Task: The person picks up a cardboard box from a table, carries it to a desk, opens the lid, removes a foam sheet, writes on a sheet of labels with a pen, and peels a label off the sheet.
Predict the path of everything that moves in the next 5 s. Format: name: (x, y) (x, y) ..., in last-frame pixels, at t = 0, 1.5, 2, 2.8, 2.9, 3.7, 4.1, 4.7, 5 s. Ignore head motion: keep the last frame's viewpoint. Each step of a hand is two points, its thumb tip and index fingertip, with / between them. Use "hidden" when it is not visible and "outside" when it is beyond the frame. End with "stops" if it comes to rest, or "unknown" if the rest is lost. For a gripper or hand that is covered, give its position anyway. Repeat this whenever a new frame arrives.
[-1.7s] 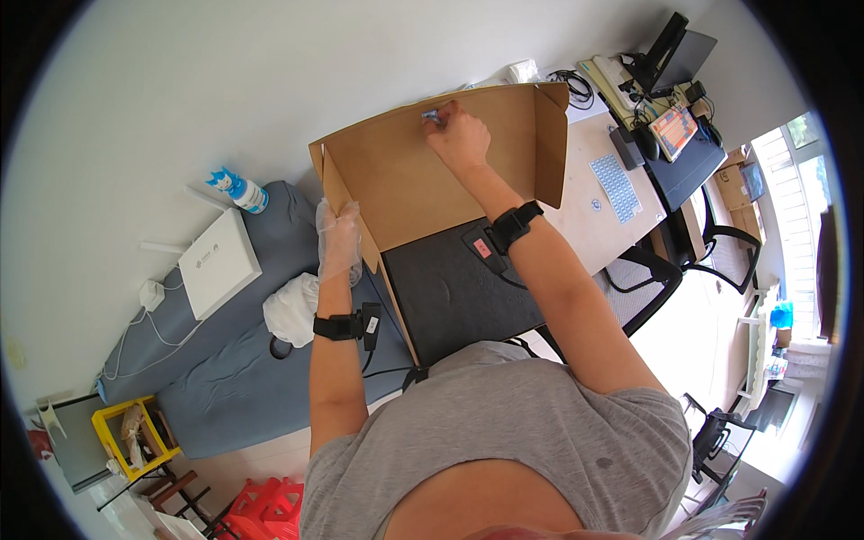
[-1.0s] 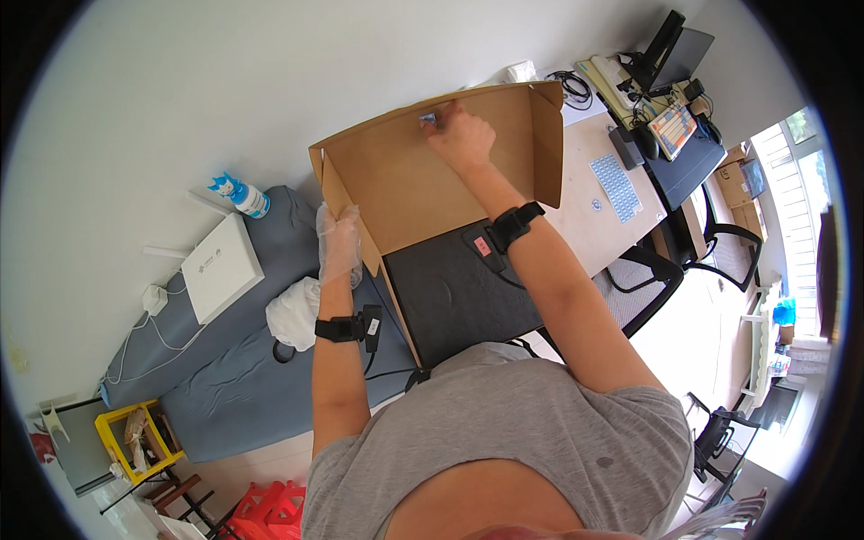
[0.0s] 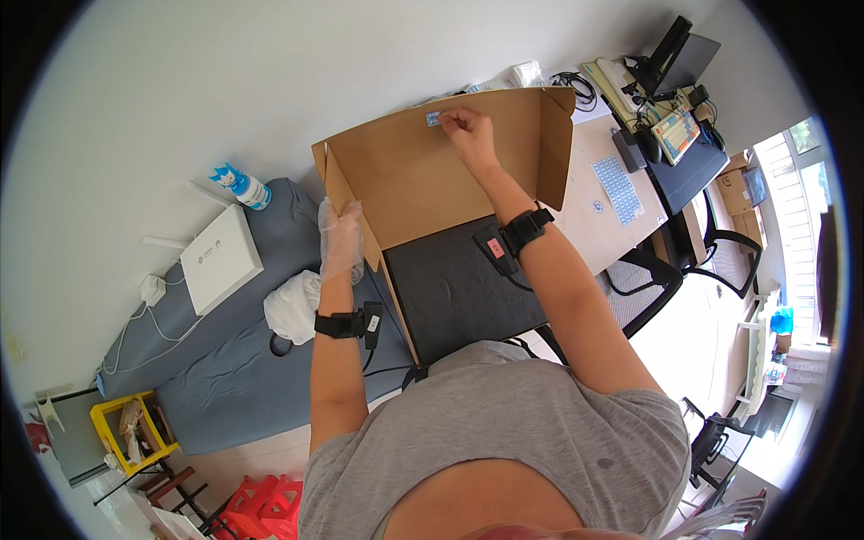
brown cardboard box: (441, 217) (441, 216) (448, 224) (453, 222) (455, 224) (447, 208) (456, 237) (454, 230) (456, 222)
black foam sheet: (462, 288) (462, 288) (462, 288) (496, 283) (496, 284) (551, 298) (674, 217) (681, 222) (670, 213)
left hand: (354, 203)/(352, 196) (353, 201)/(352, 189) (354, 198)/(349, 185) (349, 218)/(340, 204) stops
right hand: (444, 120)/(442, 119) (449, 121)/(445, 121) (511, 212)/(518, 214) (527, 253)/(543, 242) (529, 247)/(544, 238) (601, 238)/(599, 217) (697, 253)/(694, 242) (689, 268)/(689, 257) (690, 252)/(689, 237)

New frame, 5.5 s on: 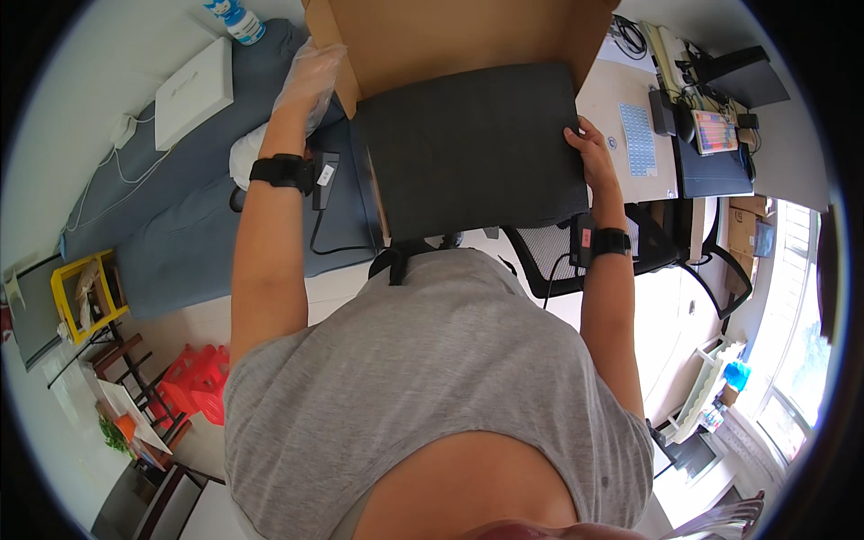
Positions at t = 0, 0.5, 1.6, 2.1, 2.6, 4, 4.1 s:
brown cardboard box: (456, 67) (465, 83) (464, 96) (466, 96) (462, 130) (480, 164) (480, 165)
black foam sheet: (473, 151) (471, 157) (461, 172) stops
left hand: (336, 58)/(348, 47) (342, 60)/(350, 54) (341, 73)/(341, 72) (346, 92)/(345, 83) (348, 149)/(342, 133) (366, 187)/(351, 150) (366, 190)/(350, 150)
right hand: (568, 130)/(563, 117) (552, 138)/(550, 129) (563, 109)/(583, 91) (569, 81)/(568, 67) (559, 114)/(557, 103) (590, 181)/(592, 157) (591, 182)/(591, 159)

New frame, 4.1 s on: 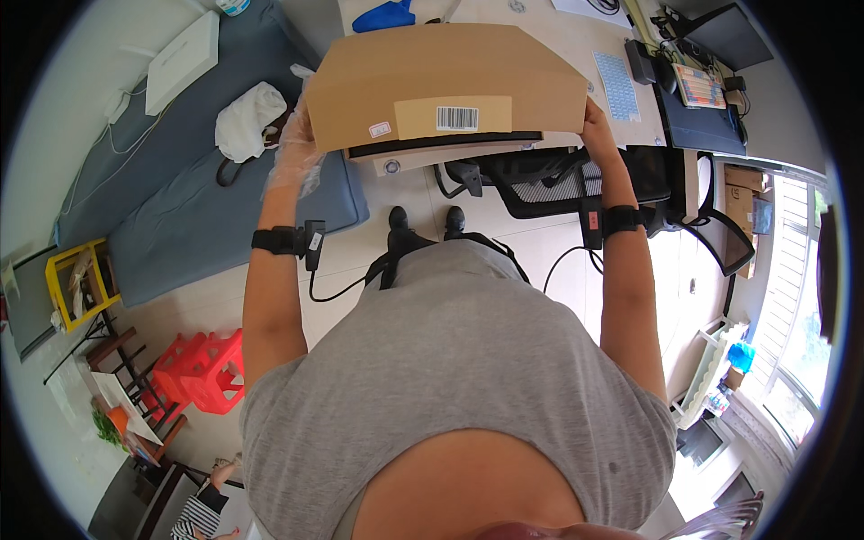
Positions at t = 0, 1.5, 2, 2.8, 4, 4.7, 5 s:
brown cardboard box: (445, 92) (440, 110) (442, 78) (448, 51) (453, 26) (473, 35) (469, 30)
left hand: (333, 121)/(319, 86) (374, 163)/(364, 147) (334, 115)/(338, 119) (293, 50)/(304, 64) (295, 10)/(313, 20) (359, 65)/(332, 14) (346, 50)/(337, 22)
right hand: (565, 109)/(563, 89) (532, 125)/(531, 131) (566, 90)/(555, 99) (590, 22)/(576, 43) (578, 2)/(573, 20) (599, 1)/(568, 24) (607, 7)/(570, 15)

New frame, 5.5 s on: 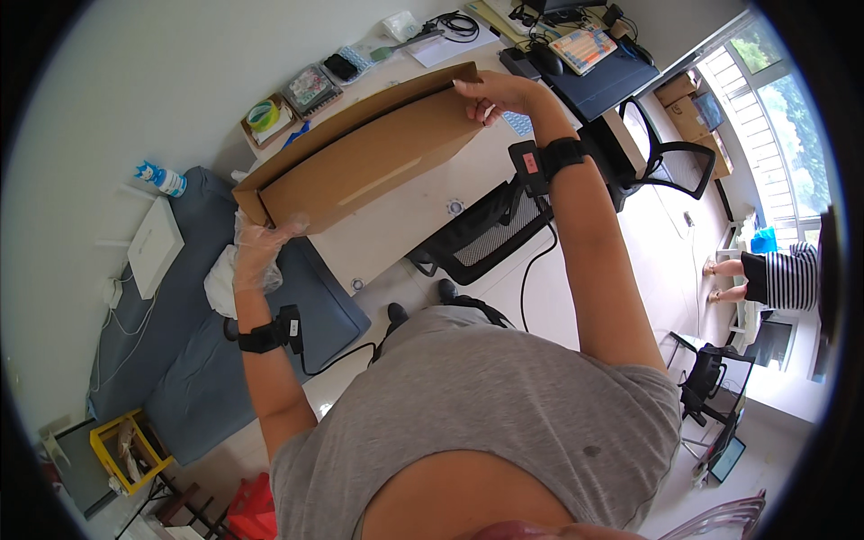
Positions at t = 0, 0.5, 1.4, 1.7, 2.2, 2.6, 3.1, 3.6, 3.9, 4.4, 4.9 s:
left hand: (299, 226)/(280, 193) (305, 221)/(284, 193) (234, 184)/(259, 169) (239, 173)/(265, 165) (235, 172)/(253, 166) (240, 175)/(259, 169) (242, 176)/(255, 183) (246, 177)/(256, 179) (263, 191)/(263, 182) stops
right hand: (457, 81)/(463, 99) (445, 106)/(447, 86) (472, 55)/(444, 65) (471, 57)/(445, 65) (470, 56)/(444, 66) (471, 60)/(447, 69) (470, 57)/(444, 66) (470, 55)/(443, 65) (468, 54)/(442, 63) (469, 67)/(451, 69) (456, 81)/(441, 75)

